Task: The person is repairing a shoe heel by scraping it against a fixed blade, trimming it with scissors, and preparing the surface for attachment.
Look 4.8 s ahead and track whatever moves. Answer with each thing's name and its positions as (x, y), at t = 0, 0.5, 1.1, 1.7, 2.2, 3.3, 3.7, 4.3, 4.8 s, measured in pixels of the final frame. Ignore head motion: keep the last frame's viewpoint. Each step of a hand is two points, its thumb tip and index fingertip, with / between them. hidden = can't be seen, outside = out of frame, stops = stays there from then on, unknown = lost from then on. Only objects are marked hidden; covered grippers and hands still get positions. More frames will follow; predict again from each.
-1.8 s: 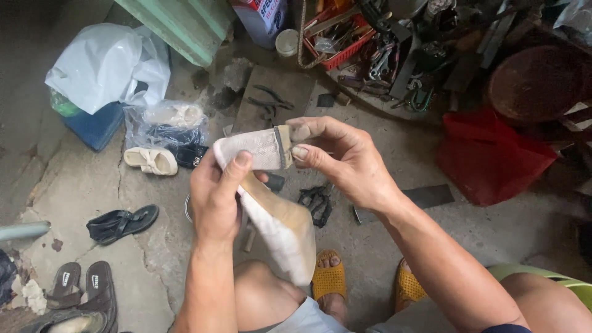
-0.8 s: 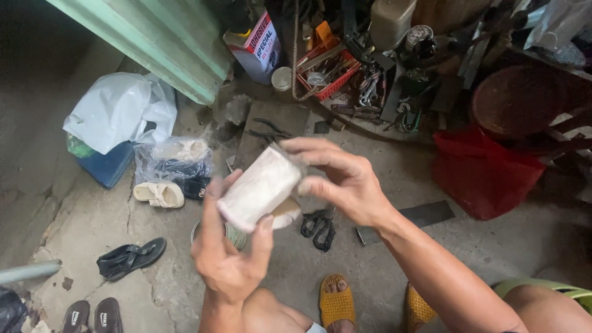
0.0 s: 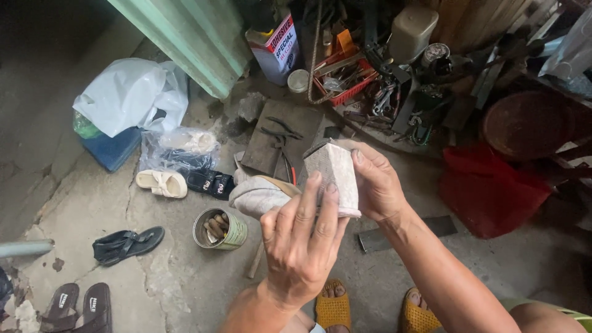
pale pink block-heel sandal: (305, 188) (314, 183) (298, 193) (284, 190) (281, 268) (278, 277) stops
small worn heel tip piece: (315, 147) (323, 152) (333, 159) (323, 156) (367, 219) (337, 253) (322, 211) (326, 217) (331, 226)
long dark rubber strip: (412, 233) (412, 233) (412, 233) (412, 233) (412, 233) (412, 233) (361, 182) (337, 158) (349, 162)
left hand: (351, 209)/(332, 189) (338, 217)/(302, 181) (299, 221)/(271, 172) (282, 211)/(260, 171) (295, 244)/(284, 237) (332, 250)/(336, 241) (312, 213)/(313, 198) (318, 238)/(316, 198) (322, 249)/(316, 207)
right hand: (354, 157)/(336, 145) (350, 161)/(332, 148) (343, 180)/(332, 157) (333, 175)/(327, 154) (358, 227)/(366, 218) (375, 239)/(381, 255) (349, 216)/(353, 215) (350, 218)/(327, 198) (358, 234)/(333, 202)

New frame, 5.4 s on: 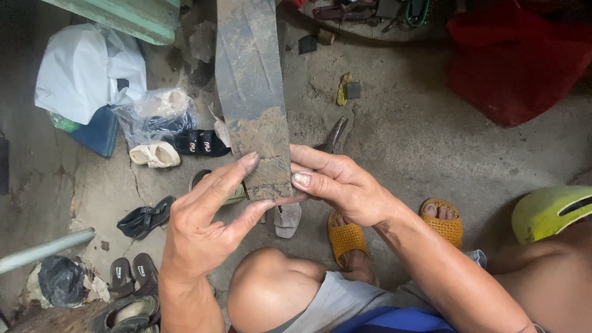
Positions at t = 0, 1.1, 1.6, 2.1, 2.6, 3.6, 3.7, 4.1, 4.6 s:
pale pink block-heel sandal: (288, 219) (288, 219) (288, 219) (288, 219) (288, 219) (288, 219) (288, 219) (283, 194) (241, 173)
small worn heel tip piece: (268, 178) (279, 172) (273, 173) (279, 167) (284, 154) (341, 181) (341, 181) (341, 181) hidden
long dark rubber strip: (252, 88) (268, 80) (267, 63) (259, 82) (298, 73) (385, 78) (382, 75) (371, 68) (331, 59)
left hand: (266, 203)/(249, 163) (254, 195)/(241, 172) (258, 196)/(229, 173) (267, 189)/(248, 160) (299, 180)/(257, 135) (337, 191)/(322, 166) (317, 182)/(293, 164) (282, 185)/(269, 176) (249, 186)/(205, 134)
right hand: (296, 180)/(265, 152) (279, 175)/(270, 143) (278, 174)/(269, 150) (280, 164)/(269, 144) (283, 153)/(285, 131) (347, 122)/(343, 121) (345, 122)/(340, 120) (334, 131)/(329, 129) (318, 128)/(310, 137)

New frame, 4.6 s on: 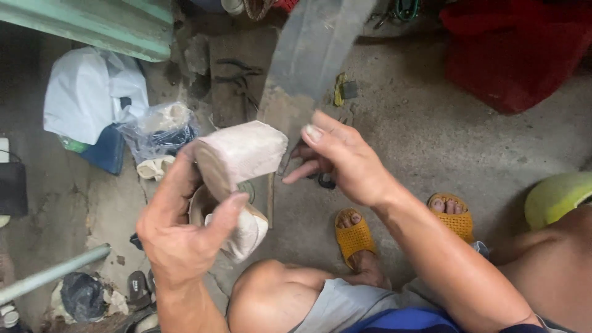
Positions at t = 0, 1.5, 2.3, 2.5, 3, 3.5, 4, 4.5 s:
pale pink block-heel sandal: (236, 183) (248, 166) (267, 150) (270, 155) (266, 189) (242, 189) (296, 132) (292, 142)
long dark rubber strip: (310, 65) (292, 70) (307, 9) (315, 1) (260, 31) (221, 26) (323, 30) (299, 31)
left hand: (241, 197)/(193, 149) (265, 181)/(224, 132) (300, 205)/(235, 158) (309, 199)/(261, 159) (275, 178)/(249, 145) (253, 172)/(234, 154) (256, 152)/(251, 135) (272, 128)/(270, 129)
right hand: (303, 134)/(297, 143) (279, 163)/(279, 133) (286, 217)/(295, 142) (297, 199)/(293, 134) (335, 184)/(283, 134) (287, 218)/(264, 132) (326, 147)/(343, 89) (305, 179)/(323, 128)

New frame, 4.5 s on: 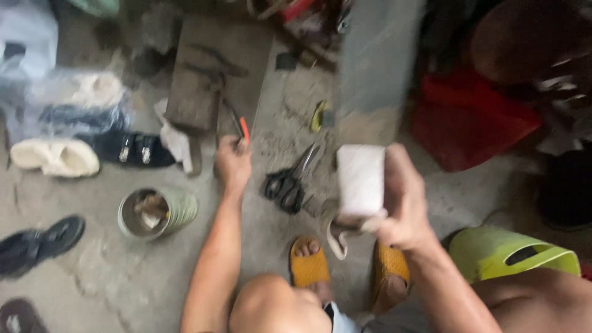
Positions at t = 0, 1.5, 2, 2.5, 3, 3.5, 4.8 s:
pale pink block-heel sandal: (358, 194) (325, 239) (332, 245) (328, 253) (330, 249) (334, 241) (331, 229)
long dark rubber strip: (375, 69) (294, 28) (303, 35) (285, 41) (292, 48) (305, 46) (316, 48)
thin blue-tipped pen refill: hidden (173, 281) outside (328, 269) (342, 254) (347, 234) (359, 225)
left hand: (242, 142)/(237, 141) (173, 309)/(177, 272) outside/(148, 324) (324, 310)/(319, 279) (337, 312)/(334, 281) (343, 300)/(344, 271) (358, 293)/(356, 261)
right hand: (355, 235)/(359, 173) (334, 280)/(320, 170) (347, 287)/(320, 172) (343, 299)/(320, 189) (343, 295)/(324, 177) (344, 285)/(335, 176) (326, 274)/(340, 167)

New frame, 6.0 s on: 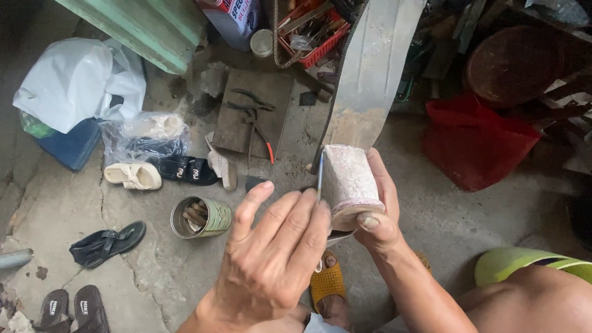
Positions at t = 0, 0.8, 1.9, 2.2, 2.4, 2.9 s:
pale pink block-heel sandal: (350, 192) (354, 189) (301, 183) (305, 181) (305, 178) (302, 183)
long dark rubber strip: (373, 69) (357, 74) (317, 85) (324, 83) (321, 83) (317, 83)
thin blue-tipped pen refill: (320, 190) (322, 174) hidden hidden hidden hidden
left hand: (320, 230)/(323, 206) (318, 215)/(325, 191) (327, 205)/(320, 200) (334, 215)/(326, 207) (337, 200)/(326, 190) (335, 197)/(323, 187)
right hand: (361, 218)/(349, 165) (379, 197)/(337, 146) (294, 214)/(312, 162) (296, 210)/(314, 169) (290, 214)/(315, 168) (290, 213)/(314, 169)

